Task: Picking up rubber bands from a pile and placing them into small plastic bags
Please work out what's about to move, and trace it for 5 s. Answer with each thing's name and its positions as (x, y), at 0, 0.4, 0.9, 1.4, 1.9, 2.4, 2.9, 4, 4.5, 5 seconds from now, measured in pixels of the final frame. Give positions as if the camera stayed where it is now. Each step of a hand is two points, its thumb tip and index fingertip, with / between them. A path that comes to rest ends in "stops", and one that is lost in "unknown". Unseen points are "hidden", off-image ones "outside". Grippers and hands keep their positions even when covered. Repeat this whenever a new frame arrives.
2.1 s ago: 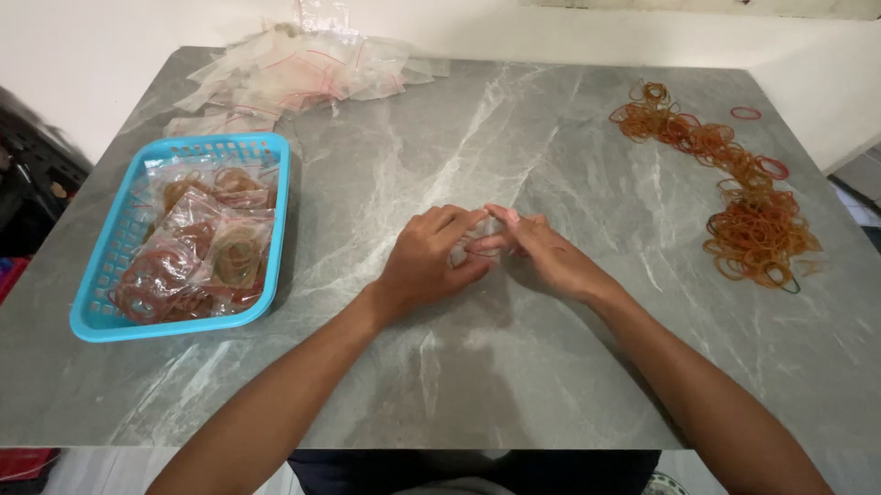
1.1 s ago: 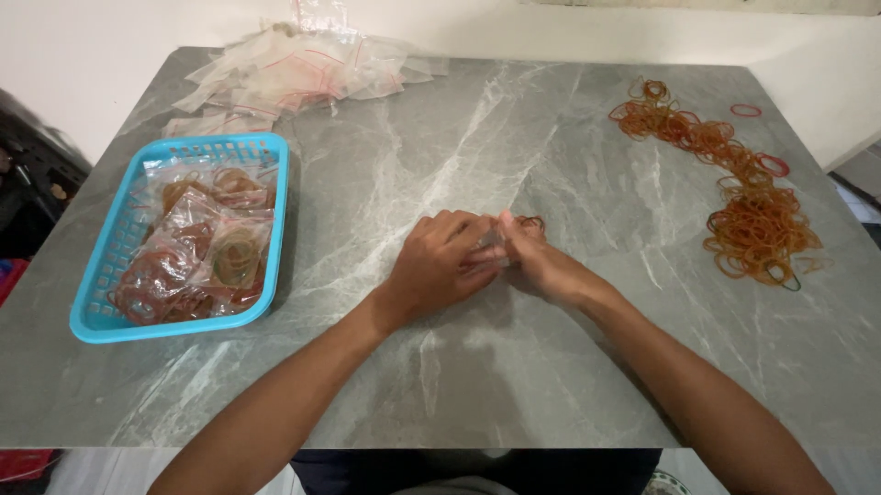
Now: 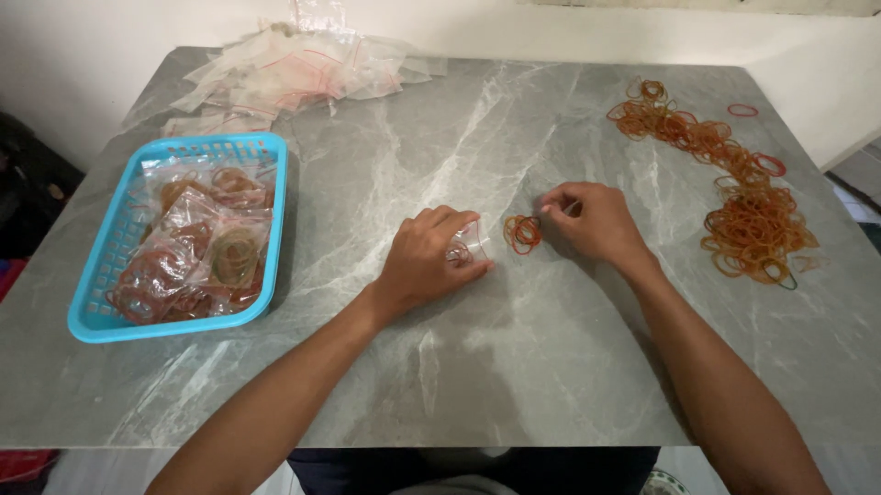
small clear zip bag: (467, 246) (466, 244) (469, 242) (475, 245) (474, 243) (472, 239) (483, 245) (486, 246) (469, 240) (471, 242)
red rubber band: hidden hidden (515, 223) (500, 235) (483, 229) (474, 234) hidden hidden hidden hidden
left hand: (491, 266)/(477, 217) (492, 263)/(479, 215) (496, 262)/(483, 212) (500, 264)/(489, 214) (498, 259)/(484, 212) (498, 254)/(480, 208) (504, 257)/(488, 227) (509, 255)/(492, 228) (497, 254)/(482, 211) (497, 256)/(484, 213)
right hand: (547, 211)/(543, 205) (545, 210)/(543, 201) (533, 215)/(528, 206) (510, 223)/(506, 218) (500, 239)/(502, 233) (505, 201)/(485, 205) (484, 213)/(464, 243) (486, 216)/(486, 247) (541, 218)/(536, 202) (528, 225)/(530, 218)

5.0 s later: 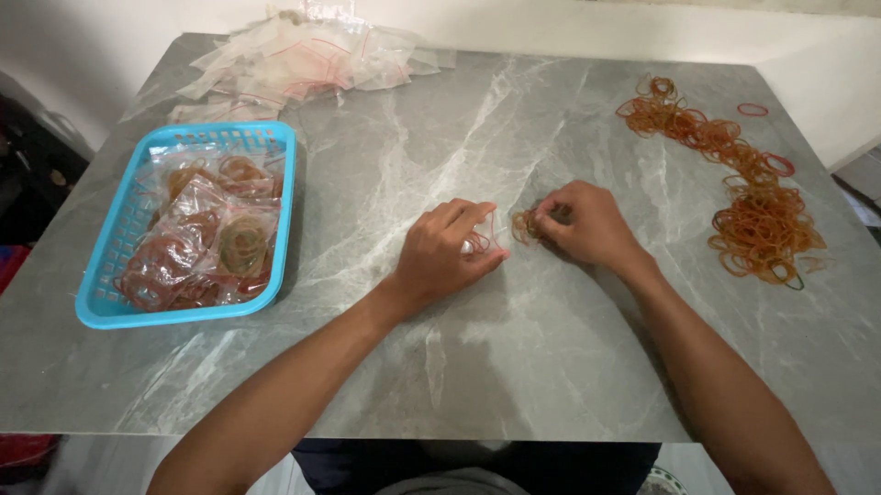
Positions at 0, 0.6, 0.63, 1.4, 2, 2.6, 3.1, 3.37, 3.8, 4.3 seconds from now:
small clear zip bag: (479, 237) (482, 237) (482, 238) (485, 237) (484, 236) (491, 236) (499, 235) (504, 244) (484, 241) (479, 241)
red rubber band: (535, 224) (527, 217) (527, 217) (506, 218) (496, 229) hidden hidden hidden hidden hidden
left hand: (504, 251)/(493, 208) (510, 253)/(497, 208) (510, 252)/(496, 207) (512, 245)/(494, 204) (509, 245)/(491, 204) (511, 251)/(500, 213) (512, 254)/(502, 213) (515, 262)/(509, 221) (505, 265)/(492, 213) (502, 260)/(483, 217)
right hand: (535, 221)/(537, 214) (544, 212)/(544, 212) (544, 212)/(544, 212) (526, 217)/(523, 216) (530, 192)/(516, 240) (525, 198)/(474, 242) (526, 198)/(476, 241) (521, 203)/(473, 271) (543, 212)/(538, 217) (531, 236)/(537, 235)

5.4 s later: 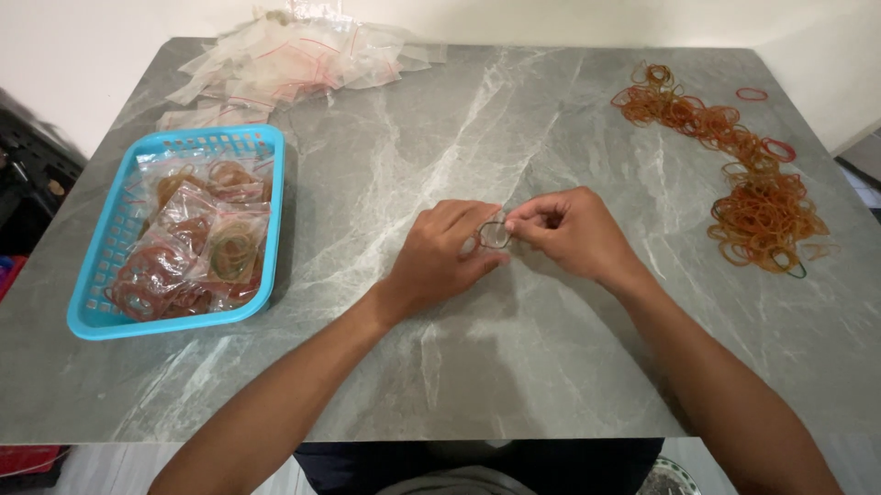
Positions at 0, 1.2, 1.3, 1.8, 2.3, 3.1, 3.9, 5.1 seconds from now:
dark green rubber band: (494, 235) hidden hidden (462, 244) (461, 239) (472, 247) hidden (475, 247)
amber rubber band: hidden hidden hidden (511, 244) (502, 235) (510, 219) hidden hidden
left hand: (509, 258)/(500, 207) (506, 250)/(496, 227) (506, 251)/(498, 229) (491, 245)/(479, 203) (483, 248)/(477, 199) (495, 259)/(492, 223) (497, 258)/(484, 244) (498, 252)/(490, 223)
right hand: (513, 229)/(513, 227) (501, 215)/(490, 180) (499, 214)/(485, 182) (539, 203)/(531, 184) (510, 247)/(498, 217) (523, 241)/(525, 212) (504, 194)/(497, 183) (513, 196)/(510, 171)

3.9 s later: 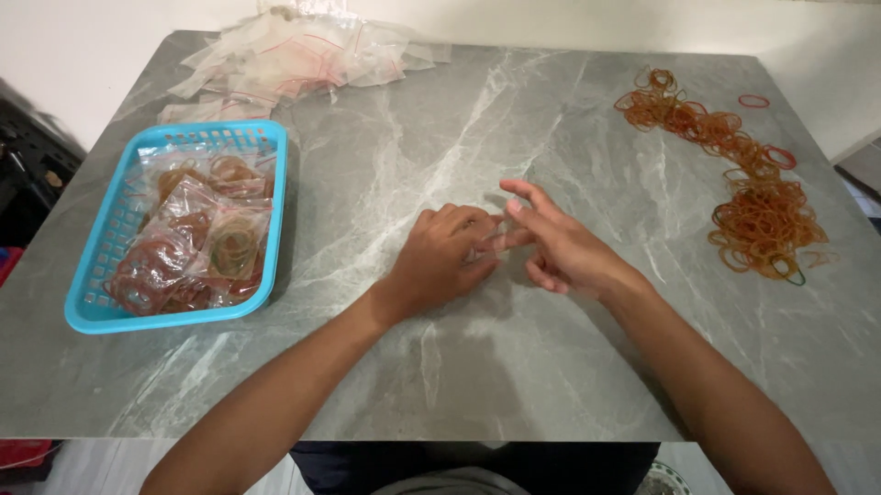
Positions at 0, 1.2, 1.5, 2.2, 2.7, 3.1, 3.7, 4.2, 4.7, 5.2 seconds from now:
left hand: (499, 259)/(486, 245) (500, 254)/(493, 225) (497, 255)/(495, 213) (502, 255)/(500, 217) (499, 253)/(493, 213) (498, 253)/(492, 211) (507, 251)/(501, 228) (504, 256)/(494, 209) (497, 266)/(475, 225) (494, 257)/(476, 214)
right hand: (508, 196)/(501, 185) (517, 198)/(515, 173) (524, 240)/(511, 206) (491, 241)/(477, 248) (508, 214)/(497, 237) (502, 217)/(507, 253) (485, 212)/(473, 259) (524, 219)/(525, 229) (522, 244)/(522, 236) (519, 229)/(530, 222)

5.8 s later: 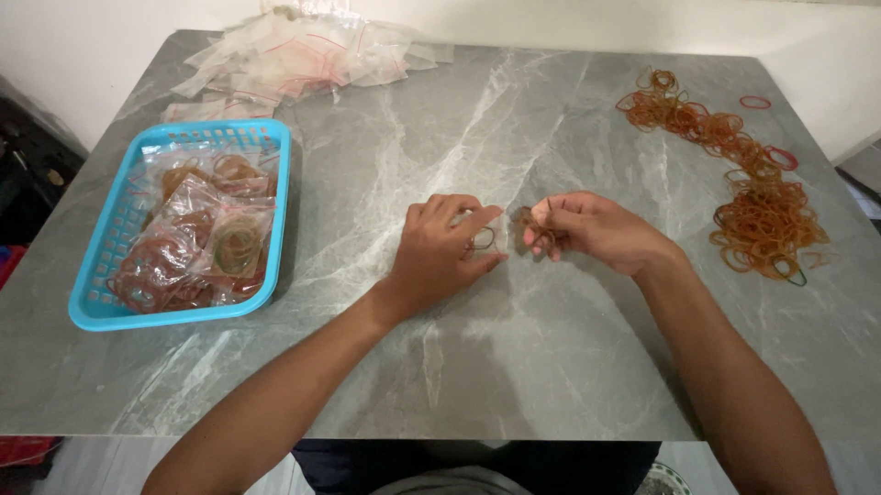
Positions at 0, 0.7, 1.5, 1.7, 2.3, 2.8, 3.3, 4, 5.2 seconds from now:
amber rubber band: (522, 220) (502, 219) (494, 231) hidden hidden hidden hidden hidden hidden
right hand: (535, 219)/(528, 237) (516, 227)/(510, 224) (501, 267)/(476, 255) (503, 263)/(477, 251) (523, 232)/(523, 235) (515, 252)/(514, 253) (507, 267)/(500, 275) (520, 215)/(491, 239) (531, 216)/(534, 210)

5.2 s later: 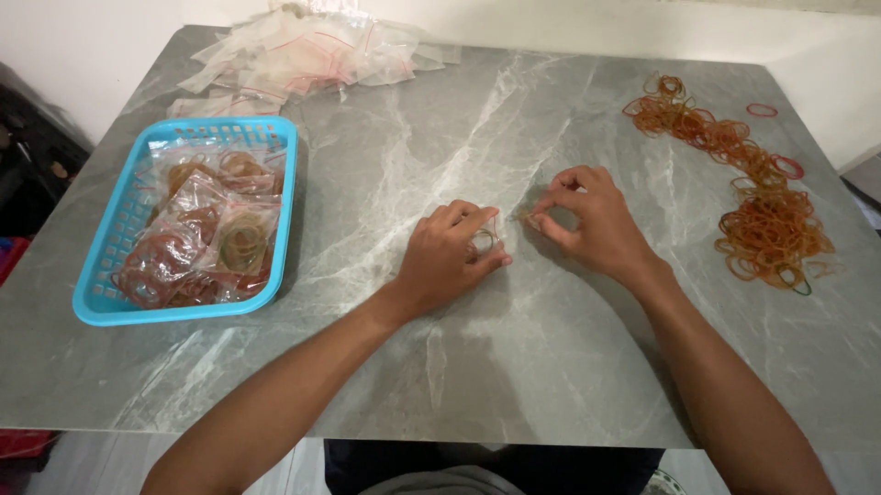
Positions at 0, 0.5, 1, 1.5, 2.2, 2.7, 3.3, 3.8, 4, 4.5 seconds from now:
small clear zip bag: (485, 238) (490, 236) (499, 244) (484, 238) (488, 237) (488, 245) (486, 239) (484, 234) (490, 230) (489, 258)
red rubber band: hidden hidden hidden (537, 232) (499, 244) hidden hidden hidden hidden hidden
left hand: (507, 252)/(496, 211) (506, 255)/(497, 218) (510, 260)/(509, 226) (502, 250)/(497, 210) (501, 255)/(495, 219) (494, 254)/(497, 234) (496, 248)/(487, 218) (510, 245)/(477, 229) (516, 264)/(485, 235) (497, 227)/(498, 223)
right hand: (537, 220)/(540, 214) (514, 254)/(504, 257) (516, 289)/(493, 276) (559, 224)/(543, 208) (504, 257)/(496, 249) (500, 273)/(483, 271) (493, 273)/(486, 237) (500, 246)/(496, 236) (516, 233)/(520, 218) (516, 233)/(512, 211)

